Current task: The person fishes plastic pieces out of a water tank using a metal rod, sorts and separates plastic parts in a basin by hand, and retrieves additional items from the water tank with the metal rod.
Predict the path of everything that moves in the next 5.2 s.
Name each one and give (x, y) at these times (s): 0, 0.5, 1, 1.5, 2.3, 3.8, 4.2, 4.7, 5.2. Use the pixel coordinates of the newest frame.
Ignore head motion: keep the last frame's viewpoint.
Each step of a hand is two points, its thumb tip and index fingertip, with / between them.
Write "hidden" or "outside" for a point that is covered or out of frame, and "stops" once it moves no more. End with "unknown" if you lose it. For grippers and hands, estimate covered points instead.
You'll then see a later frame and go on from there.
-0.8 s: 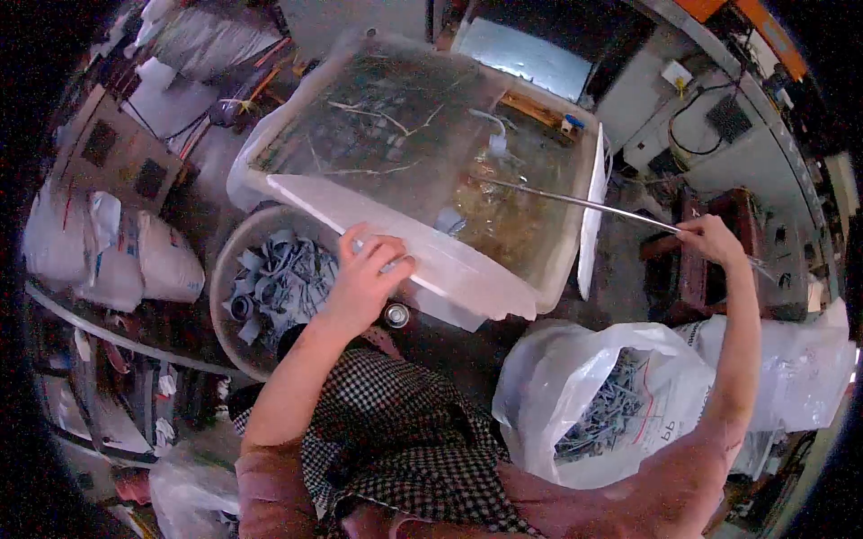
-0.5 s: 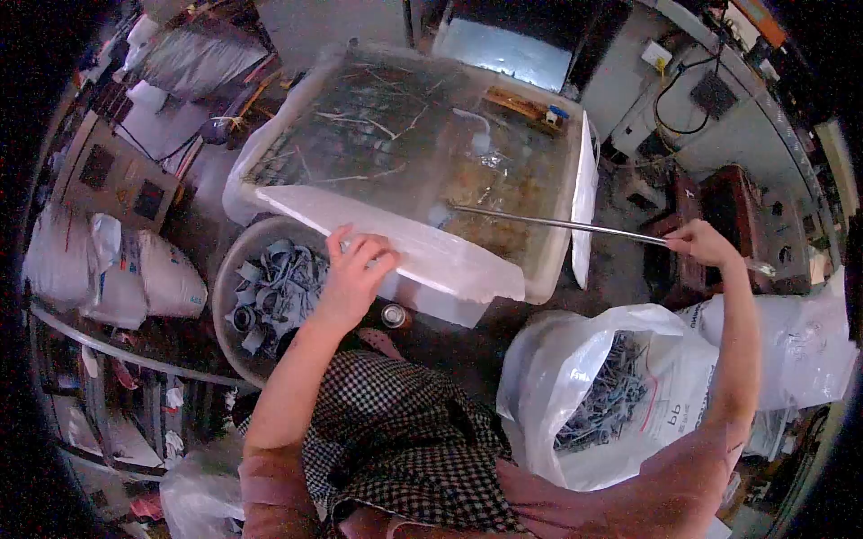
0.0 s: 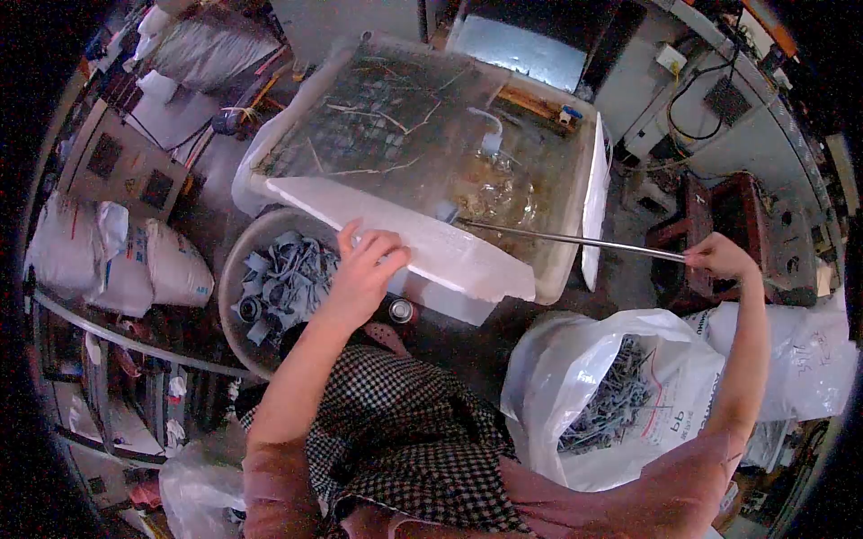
long metal rod: (600, 244) (559, 233) (549, 246) (512, 233) (483, 218) (478, 213) (516, 220) (510, 213) (628, 231)
white foam board: (402, 239) (402, 246) (393, 244) (392, 246) (384, 241) (383, 241) (381, 245) (384, 253) (393, 262)
left hand: (391, 267)/(404, 258) (394, 279)/(401, 269) (387, 282)/(397, 270) (391, 294)/(398, 278) (382, 296)/(389, 284) (390, 294)/(396, 283) (384, 295)/(393, 282) (386, 300)/(393, 285) (387, 297)/(396, 289)
right hand: (688, 261)/(688, 260) (611, 255)/(614, 250) (596, 254)/(596, 268) (557, 244)/(556, 248) (522, 226)/(523, 225) (500, 219)/(500, 212) (565, 230)/(561, 223) (532, 220)/(531, 211) (690, 270)/(687, 262)

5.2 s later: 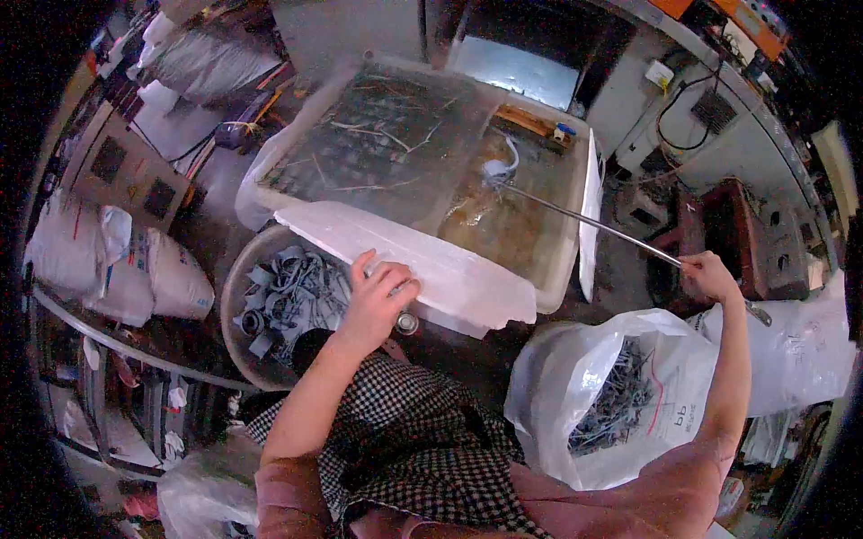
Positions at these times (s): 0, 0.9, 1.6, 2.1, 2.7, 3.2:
long metal rod: (623, 236) (616, 210) (555, 204) (501, 203) (541, 199) (495, 209)
white foam board: (411, 264) (398, 261) (398, 259) (388, 247) (393, 248) (394, 252)
gray plastic piece with curved stem: (495, 170) (473, 163) hidden hidden hidden hidden
right hand: (682, 267)/(679, 261) (685, 236)/(683, 232) (605, 226)/(604, 224) (525, 213)/(526, 211) (576, 209)/(575, 203) (524, 216)/(524, 209)

